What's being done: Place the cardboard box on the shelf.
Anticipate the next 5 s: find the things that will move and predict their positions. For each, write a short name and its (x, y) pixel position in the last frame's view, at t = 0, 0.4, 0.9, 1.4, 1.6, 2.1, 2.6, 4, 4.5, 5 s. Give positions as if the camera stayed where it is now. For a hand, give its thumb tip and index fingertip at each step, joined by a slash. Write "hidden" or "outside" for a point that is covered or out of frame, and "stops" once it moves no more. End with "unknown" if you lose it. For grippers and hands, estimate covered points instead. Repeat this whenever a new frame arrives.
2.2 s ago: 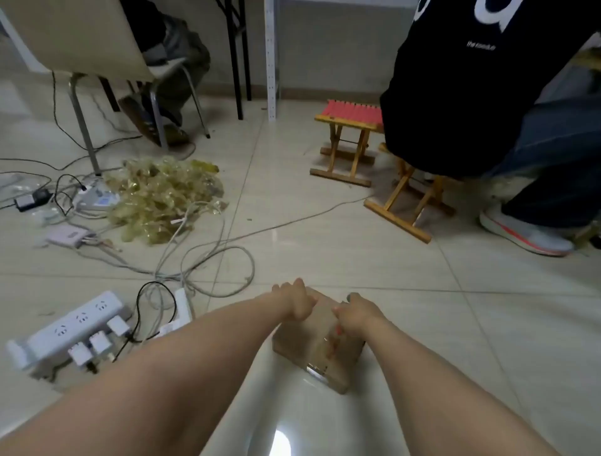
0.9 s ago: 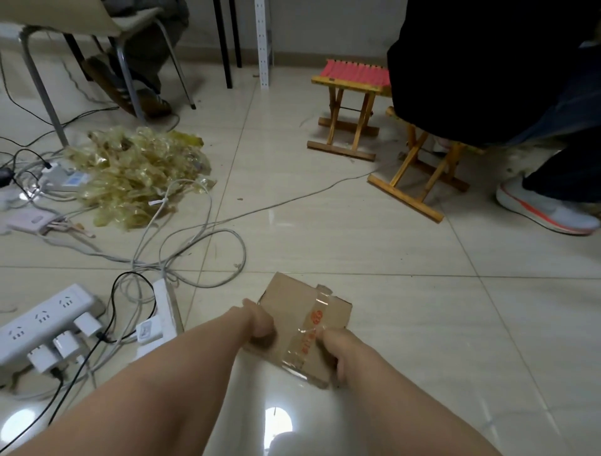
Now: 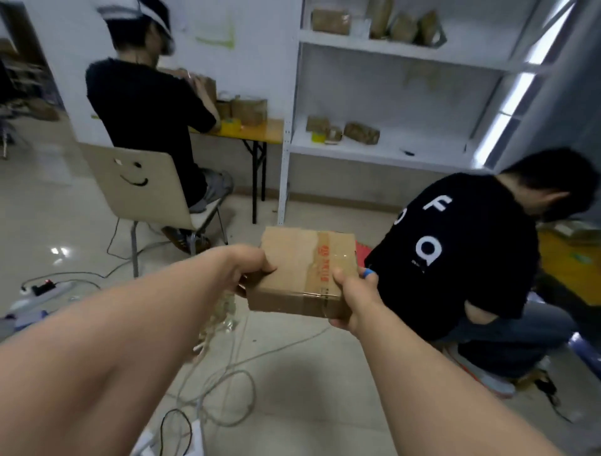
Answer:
cardboard box with red-printed tape: (303, 271) (313, 2) outside outside outside outside (332, 19) (338, 60) (335, 57) (336, 67)
left hand: (272, 269)/(268, 273) (252, 47)/(243, 73) outside outside outside (314, 18)/(308, 25) (309, 35)/(307, 38) (323, 67)/(321, 74) (325, 63)/(321, 69) (326, 71)/(322, 81)
right hand: (337, 272)/(352, 271) (387, 46)/(407, 66) outside outside outside/(401, 8) (372, 11)/(367, 28) (359, 22)/(349, 39) (356, 56)/(350, 64) (351, 55)/(346, 61) (351, 63)/(347, 69)

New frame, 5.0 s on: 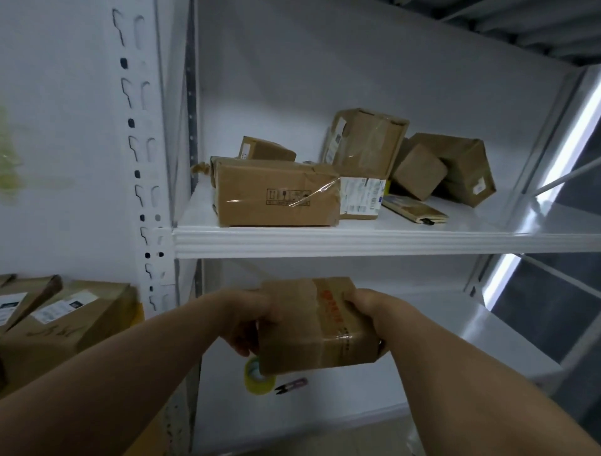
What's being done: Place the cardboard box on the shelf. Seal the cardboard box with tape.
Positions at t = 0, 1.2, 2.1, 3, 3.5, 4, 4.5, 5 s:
cardboard box with red-printed tape: (315, 324) (316, 314) (327, 342) (329, 345) (331, 328) (335, 345) (335, 347) (344, 361)
left hand: (279, 317)/(267, 329) (295, 319)/(294, 318) (302, 362)/(295, 334) (303, 357)/(296, 335) (303, 341)/(299, 317) (304, 357)/(304, 338) (312, 368)/(302, 333) (339, 359)/(322, 318)
right hand: (353, 296)/(343, 309) (334, 303)/(328, 307) (341, 359)/(346, 330) (344, 365)/(349, 330) (345, 350)/(349, 319) (348, 366)/(359, 329) (349, 361)/(355, 326) (359, 354)/(359, 334)

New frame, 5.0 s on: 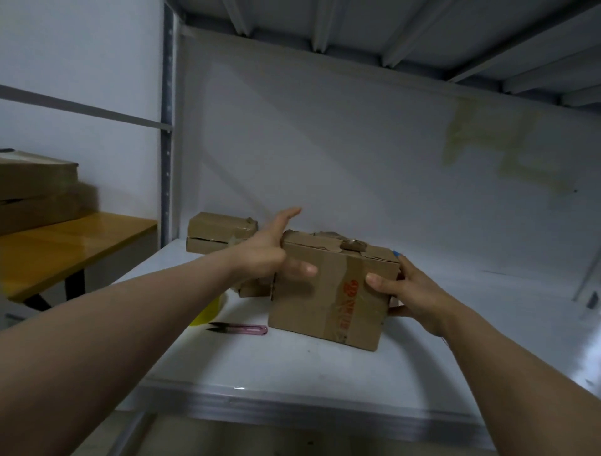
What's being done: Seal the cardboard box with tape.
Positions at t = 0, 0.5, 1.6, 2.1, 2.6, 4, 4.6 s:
left hand: (317, 270)/(302, 206) (305, 271)/(323, 240) (324, 264)/(317, 221) (302, 279)/(315, 226) (303, 281)/(317, 244) (336, 271)/(324, 240) (306, 216)/(287, 215)
right hand: (363, 276)/(369, 256) (364, 247)/(362, 245) (333, 236)/(348, 253) (336, 239)/(334, 241) (336, 239)/(331, 248) (326, 234)/(334, 263) (336, 215)/(326, 212)

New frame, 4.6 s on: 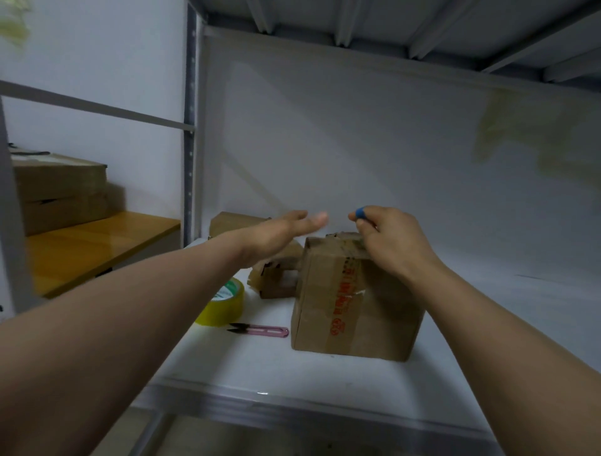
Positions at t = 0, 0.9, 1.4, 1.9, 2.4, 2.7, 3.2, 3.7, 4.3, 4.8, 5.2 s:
yellowish packing tape roll: (220, 302) (212, 273) (237, 222) (231, 196) (248, 168) (269, 157) (315, 153) (339, 174) (353, 181) (366, 178) (373, 165)
left hand: (332, 216)/(310, 214) (232, 269)/(220, 262) (248, 235)/(232, 234) (239, 216)/(221, 217) (257, 198)/(255, 185) (283, 197)/(283, 177) (327, 191)/(328, 165) (335, 158)/(334, 169) (352, 188)/(345, 178) (346, 187)/(340, 181) (345, 186)/(344, 185)
right hand: (363, 215)/(352, 212) (247, 280)/(247, 289) (254, 270)/(250, 272) (238, 245)/(236, 235) (252, 225)/(264, 199) (283, 197)/(282, 179) (331, 190)/(320, 184) (346, 190)/(343, 183) (360, 200)/(359, 192) (357, 203)/(366, 189) (369, 200)/(376, 188)

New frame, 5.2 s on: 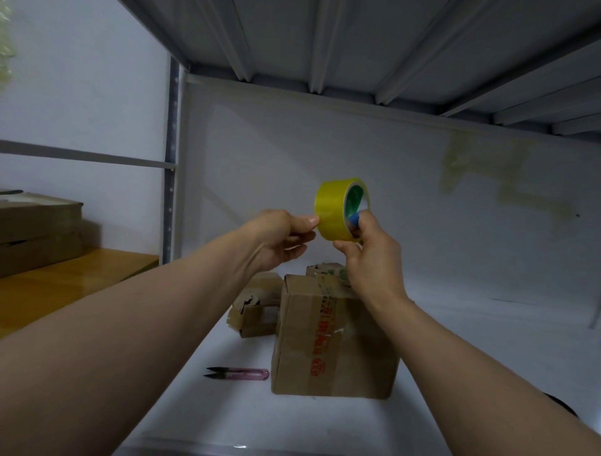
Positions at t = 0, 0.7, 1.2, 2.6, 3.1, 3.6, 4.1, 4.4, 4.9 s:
cardboard box with red-printed tape: (335, 337) (335, 337) (335, 337) (335, 337) (335, 337) (327, 341) (333, 350) (354, 355) (346, 340)
yellowish packing tape roll: (342, 210) (359, 204) (349, 205) (382, 262) (405, 283) (411, 313) (407, 326) (436, 317) (427, 311)
left hand: (319, 226)/(317, 225) (320, 215)/(332, 214) (306, 206)/(311, 204) (359, 214)/(349, 211) (366, 226)/(365, 227) (334, 320)/(331, 281) (312, 289)/(328, 283) (339, 311)/(342, 286) (361, 317)/(357, 278)
right hand: (342, 239)/(347, 228) (357, 233)/(360, 225) (341, 204)/(372, 193) (345, 209)/(353, 218) (376, 233)/(382, 242) (381, 269)/(383, 273) (380, 287)/(383, 288) (400, 276)/(404, 280) (392, 274)/(395, 281)

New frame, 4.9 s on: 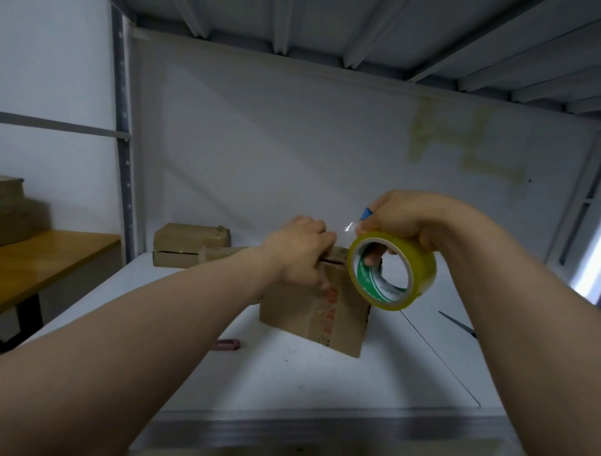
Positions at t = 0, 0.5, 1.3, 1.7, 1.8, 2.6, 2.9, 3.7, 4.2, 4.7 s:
cardboard box with red-printed tape: (315, 303) (316, 298) (316, 294) (316, 294) (316, 294) (316, 294) (316, 294) (316, 294) (322, 296) (325, 295)
yellowish packing tape roll: (391, 270) (384, 274) (370, 274) (369, 265) (379, 276) (355, 289) (352, 293) (349, 314) (352, 322) (356, 326)
left hand: (330, 281)/(326, 244) (334, 267)/(323, 249) (358, 230)/(350, 233) (357, 198)/(354, 205) (356, 208)/(349, 212) (336, 215)/(335, 218) (335, 221)/(333, 227) (334, 231)/(326, 237) (335, 240)/(325, 241) (325, 247)/(324, 254)
right hand: (358, 237)/(361, 244) (362, 239)/(363, 249) (358, 231)/(354, 246) (368, 211)/(363, 225) (365, 220)/(369, 221) (363, 235)/(366, 248) (362, 241)/(364, 252) (354, 262)/(357, 275) (353, 272)/(359, 285) (347, 282)/(348, 251)

